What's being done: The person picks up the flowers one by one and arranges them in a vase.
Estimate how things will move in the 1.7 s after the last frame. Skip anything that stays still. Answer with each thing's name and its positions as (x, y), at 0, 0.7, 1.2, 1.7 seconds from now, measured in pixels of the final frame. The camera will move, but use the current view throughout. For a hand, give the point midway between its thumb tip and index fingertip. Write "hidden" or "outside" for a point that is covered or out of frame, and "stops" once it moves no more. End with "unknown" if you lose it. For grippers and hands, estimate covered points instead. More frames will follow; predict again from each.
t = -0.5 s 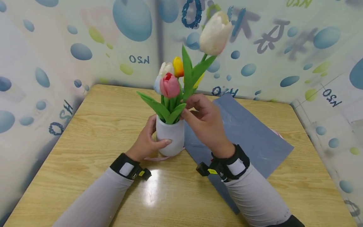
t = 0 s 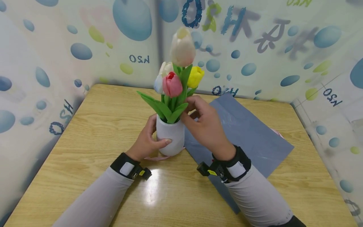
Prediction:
white tulip with green leaves: (183, 53) (197, 100) (189, 100) (190, 102)
right hand: (177, 108) (179, 109) (178, 114) (178, 116)

